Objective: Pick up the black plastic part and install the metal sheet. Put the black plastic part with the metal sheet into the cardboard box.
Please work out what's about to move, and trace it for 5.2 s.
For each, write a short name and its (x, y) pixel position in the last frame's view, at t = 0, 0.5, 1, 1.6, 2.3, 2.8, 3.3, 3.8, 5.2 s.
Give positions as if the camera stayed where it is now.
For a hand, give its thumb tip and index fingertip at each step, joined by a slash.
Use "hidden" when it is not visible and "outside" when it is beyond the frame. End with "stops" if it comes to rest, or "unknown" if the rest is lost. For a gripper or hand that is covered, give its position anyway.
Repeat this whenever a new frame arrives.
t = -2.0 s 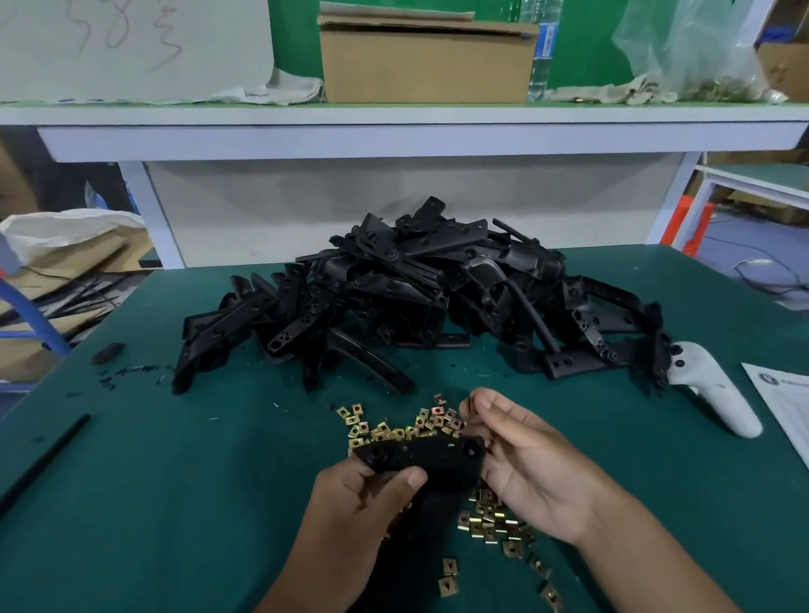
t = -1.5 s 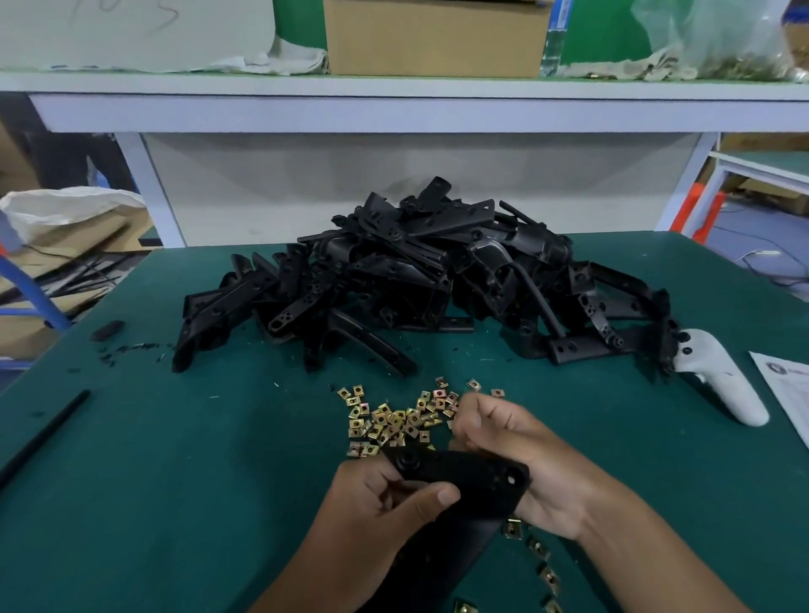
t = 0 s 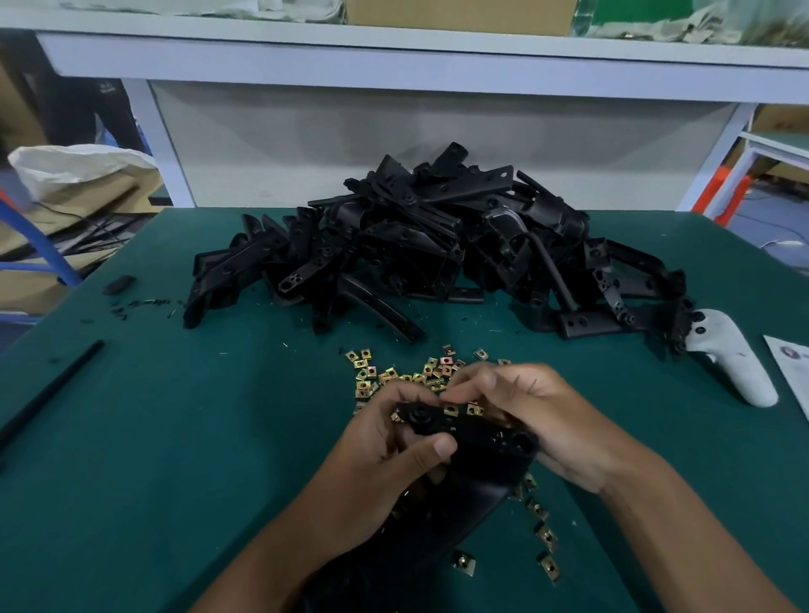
black plastic bracket: (440, 506) (420, 478) (399, 455) (423, 462) (415, 479) (421, 491) (416, 498) (405, 469) hidden
brass metal clip: (451, 409) (424, 389) (372, 373) (395, 389) (401, 396) (415, 411) (415, 410) (389, 384) hidden
brass metal clip: hidden (475, 357) (487, 358) (485, 354) (471, 368) (463, 389) (462, 399) (436, 380) hidden
left hand: (452, 440)/(442, 416) (437, 408)/(427, 380) (418, 396)/(423, 376) (439, 415)/(445, 389) (444, 417)/(442, 386) (455, 436)/(457, 402) (452, 441)/(449, 404) (434, 414)/(426, 384) outside
right hand: (477, 363)/(439, 389) (476, 374)/(446, 352) (486, 362)/(467, 344) (482, 362)/(462, 354) (470, 368)/(467, 376) (462, 382)/(471, 385) (451, 377)/(471, 404) (445, 406)/(433, 376) unknown

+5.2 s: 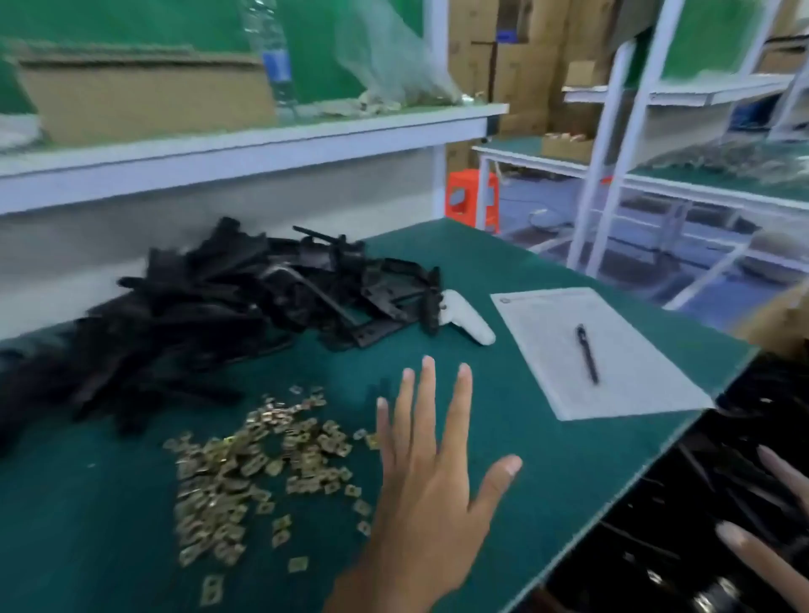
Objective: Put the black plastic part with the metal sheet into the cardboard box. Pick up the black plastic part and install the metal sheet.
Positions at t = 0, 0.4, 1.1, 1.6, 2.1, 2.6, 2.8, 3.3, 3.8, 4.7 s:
black plastic bracket: (316, 291) (316, 291) (311, 287) (217, 457) (184, 528) (185, 537) (193, 542) (193, 556) (198, 552) (224, 568)
brass metal clip: hidden hidden hidden hidden hidden (251, 404) (259, 397) (259, 399) (242, 414) (204, 447)
left hand: (509, 453)/(462, 365) (130, 470)/(139, 457) (136, 462)/(145, 449) (138, 446)/(122, 419) (112, 465)/(136, 435) (150, 473)/(167, 460) (149, 476)/(172, 460) (153, 469)/(169, 461) (154, 467)/(169, 472) (198, 464)/(224, 452)

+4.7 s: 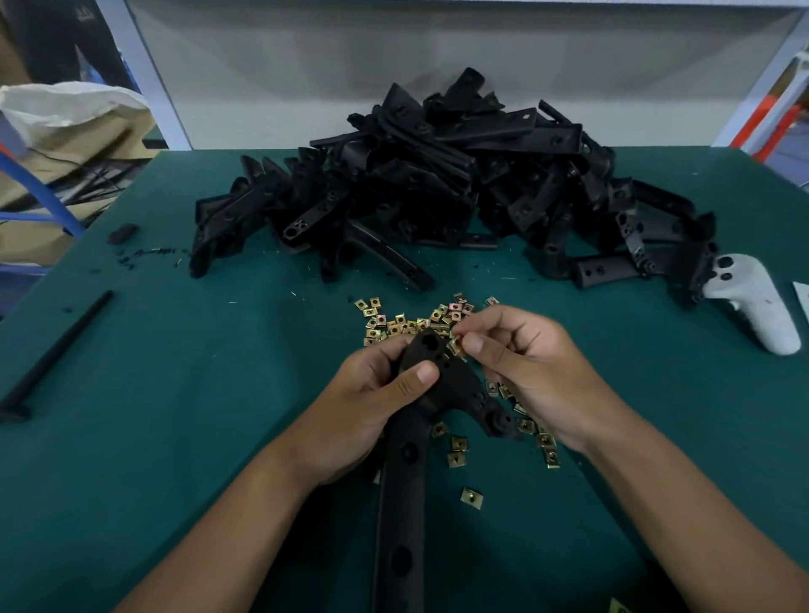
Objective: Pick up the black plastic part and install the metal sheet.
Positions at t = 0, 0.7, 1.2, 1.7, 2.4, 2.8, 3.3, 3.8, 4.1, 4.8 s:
black plastic bracket: (407, 455) (403, 452) (407, 441) (408, 429) (400, 418) (395, 419) (394, 423) (403, 434) (403, 430) (399, 421)
brass metal clip: (455, 346) (451, 347) (434, 345) (419, 326) (399, 317) (394, 316) (394, 321) (410, 335) (411, 336) (398, 324)
brass metal clip: hidden hidden hidden hidden (493, 342) (486, 336) (475, 327) (459, 345) (457, 348) (442, 345)
left hand: (437, 359)/(456, 355) (431, 361)/(446, 362) (426, 351)/(437, 348) (425, 344)/(424, 338) (418, 332)/(422, 318) (426, 344)/(415, 314) (430, 361)/(416, 320) (449, 374)/(427, 333) (449, 378)/(427, 335) (439, 358)/(413, 323)
right hand: (469, 336)/(455, 332) (460, 343)/(449, 338) (473, 326)/(434, 322) (478, 352)/(447, 314) (476, 362)/(453, 321) (481, 327)/(461, 328) (480, 328)/(460, 315) (469, 348)/(460, 343) (466, 350)/(457, 348) (467, 327)/(438, 333)

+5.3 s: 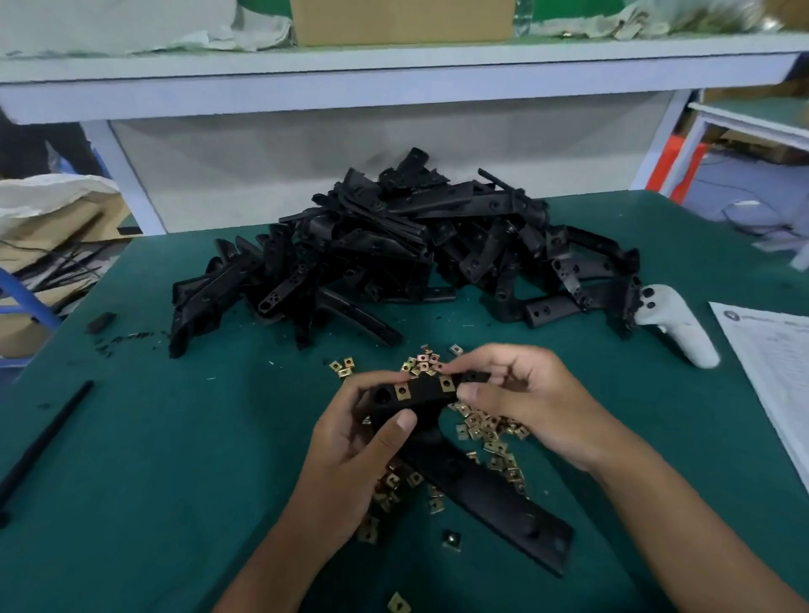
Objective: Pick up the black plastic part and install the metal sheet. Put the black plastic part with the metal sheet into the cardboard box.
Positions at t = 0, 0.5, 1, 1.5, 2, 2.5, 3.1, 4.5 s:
black plastic bracket: (453, 470) outside hidden hidden hidden hidden hidden hidden
black plastic bracket: (355, 315) (355, 315) (355, 315) (355, 315) (355, 315) (355, 315) (355, 315) (376, 314)
brass metal clip: (402, 391) outside hidden hidden hidden hidden hidden hidden
brass metal clip: (446, 383) outside hidden hidden hidden hidden hidden hidden
left hand: (411, 409)/(410, 379) outside (677, 508)/(676, 499) (356, 381)/(348, 368) (376, 393)/(366, 375) (363, 402)/(356, 378) (358, 387)/(344, 367) (356, 368)/(331, 340)
right hand: (455, 388)/(439, 369) outside outside (425, 422)/(416, 365) (415, 397)/(424, 407) (423, 418)/(424, 414) (427, 417)/(432, 410) (403, 324)/(391, 327)

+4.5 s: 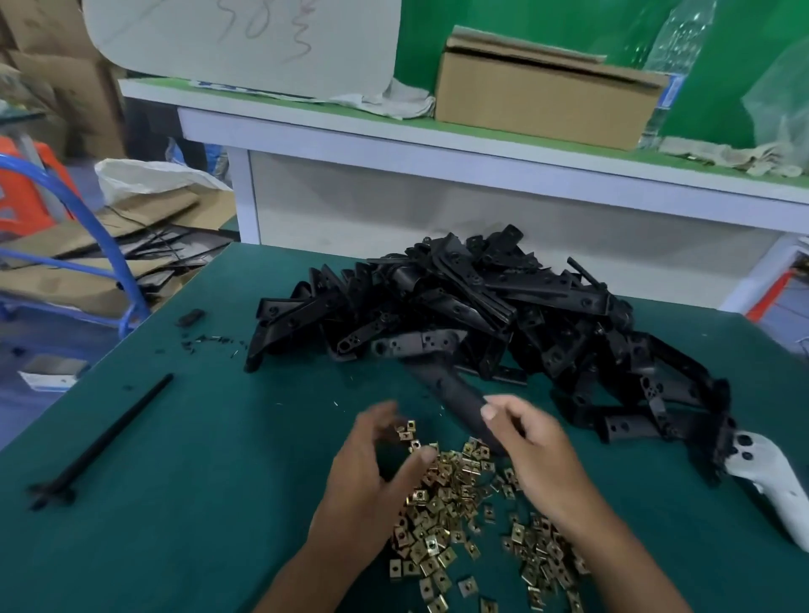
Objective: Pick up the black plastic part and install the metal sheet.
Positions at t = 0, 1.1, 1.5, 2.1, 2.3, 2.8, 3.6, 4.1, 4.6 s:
black plastic bracket: (449, 386) (401, 527) (407, 536) (423, 567) (417, 567) (414, 557) (413, 557) (418, 558) (406, 540)
brass metal clip: hidden hidden (498, 462) (475, 475) (472, 473) (480, 475) (477, 474) (474, 481) (443, 444)
left hand: (434, 449)/(406, 406) (442, 457)/(438, 453) (452, 463)/(449, 469) (464, 491)/(461, 497) (465, 495)/(458, 484) (461, 482)/(469, 472) (461, 485)/(467, 482) (459, 483)/(461, 470) (435, 451)/(439, 443)
right hand: (481, 409)/(467, 408) (504, 469)/(498, 446) (500, 481)/(493, 455) (491, 475)/(478, 463) (491, 477)/(475, 456) (493, 479)/(490, 451) (490, 484)/(489, 470) (492, 492)/(488, 476) (482, 490)/(481, 452)

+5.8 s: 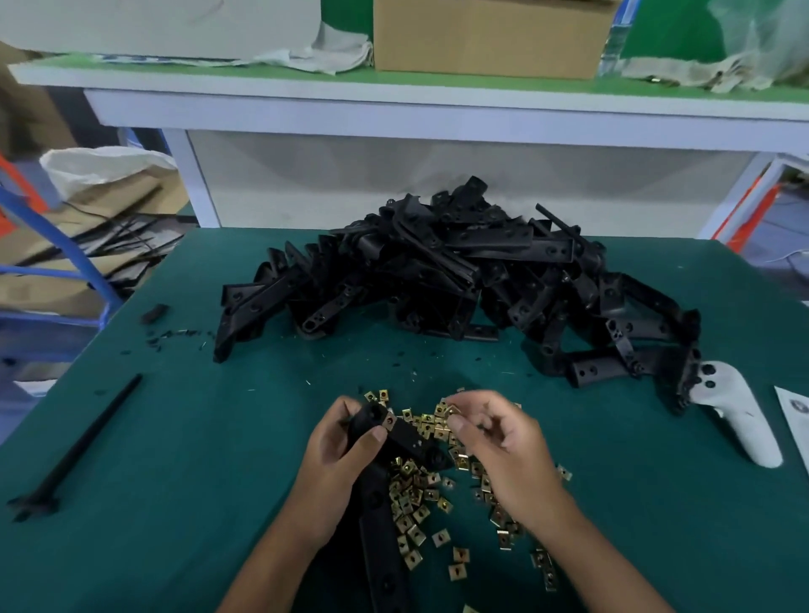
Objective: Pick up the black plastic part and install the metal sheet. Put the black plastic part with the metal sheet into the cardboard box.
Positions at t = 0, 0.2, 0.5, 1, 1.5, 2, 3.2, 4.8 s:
black plastic bracket: (373, 503) (379, 501) (386, 508) (390, 515) (390, 513) (389, 506) (415, 495) hidden
brass metal clip: (389, 421) (398, 425) (405, 431) (412, 435) (411, 432) (404, 424) (400, 419) hidden
brass metal clip: (449, 411) (451, 390) (443, 412) (450, 426) (442, 436) (440, 436) (438, 426) hidden
left hand: (385, 428)/(364, 439) (394, 435)/(370, 442) (420, 451)/(383, 442) (426, 459)/(392, 444) (426, 470)/(391, 427) (424, 460)/(400, 418) (422, 439)/(395, 409) unknown
right hand: (451, 420)/(443, 404) (450, 399)/(442, 386) (452, 417)/(437, 401) (453, 419)/(442, 428) (446, 429)/(437, 429) (448, 430)/(436, 418) (437, 443)/(435, 411) unknown

